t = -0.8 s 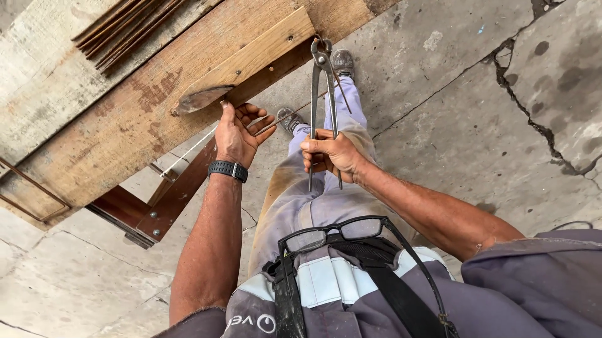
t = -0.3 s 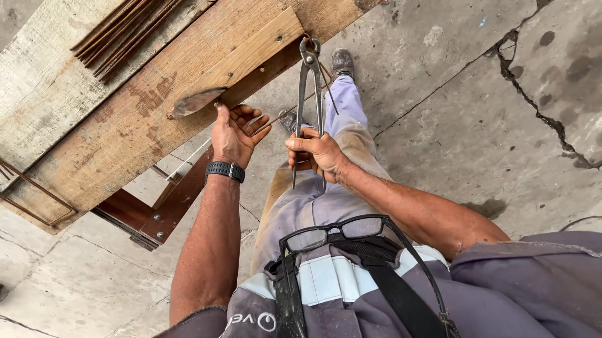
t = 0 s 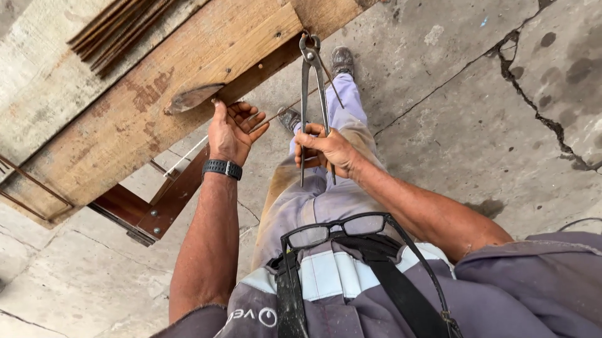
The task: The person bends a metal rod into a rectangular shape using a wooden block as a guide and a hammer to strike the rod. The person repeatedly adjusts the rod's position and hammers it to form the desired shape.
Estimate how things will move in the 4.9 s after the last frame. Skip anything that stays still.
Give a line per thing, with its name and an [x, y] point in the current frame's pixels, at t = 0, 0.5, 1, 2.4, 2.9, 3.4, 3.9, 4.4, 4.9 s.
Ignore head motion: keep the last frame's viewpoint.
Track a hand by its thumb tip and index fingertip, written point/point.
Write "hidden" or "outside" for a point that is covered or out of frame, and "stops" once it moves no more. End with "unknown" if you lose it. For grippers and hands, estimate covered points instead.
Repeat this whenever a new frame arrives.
steel pincers: [313, 94] [347, 52] [326, 14] outside outside outside [371, 30] [376, 30] [337, 88]
thin bent metal rod: [310, 94] [284, 69] [248, 34] [310, 104] [309, 103] [307, 100] [301, 99] [302, 99] [308, 97]
left hand: [216, 101]/[245, 107] [217, 104]/[240, 110] [211, 121]/[213, 120] [254, 78]/[281, 98] [259, 81]/[283, 100] [257, 76]/[279, 86] [255, 77]/[278, 83] [256, 78]/[279, 85] [260, 74]/[285, 83]
right hand: [296, 137]/[298, 137] [350, 93]/[356, 95] [312, 81]/[316, 72] [314, 25]/[319, 10] [312, 26]/outside [368, 5]/[373, 13] [390, 34]/[380, 46] [399, 57]/[416, 47] [333, 137]/[341, 130]

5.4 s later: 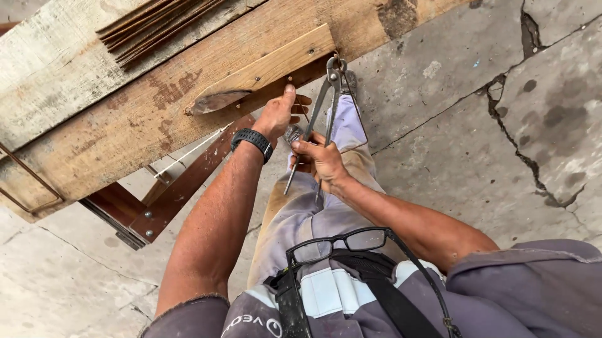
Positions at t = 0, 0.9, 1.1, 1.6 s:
steel pincers: [323, 113] [415, 134] [394, 118] [427, 71]
thin bent metal rod: [337, 115] [333, 117] [332, 115] [318, 173]
left hand: [293, 82]/[301, 99] [333, 159]/[332, 155] [335, 159]/[336, 155] [295, 177]/[294, 171]
right hand: [290, 144]/[298, 142] [414, 146]/[416, 148] [401, 134]/[403, 131] [443, 97]/[446, 95]

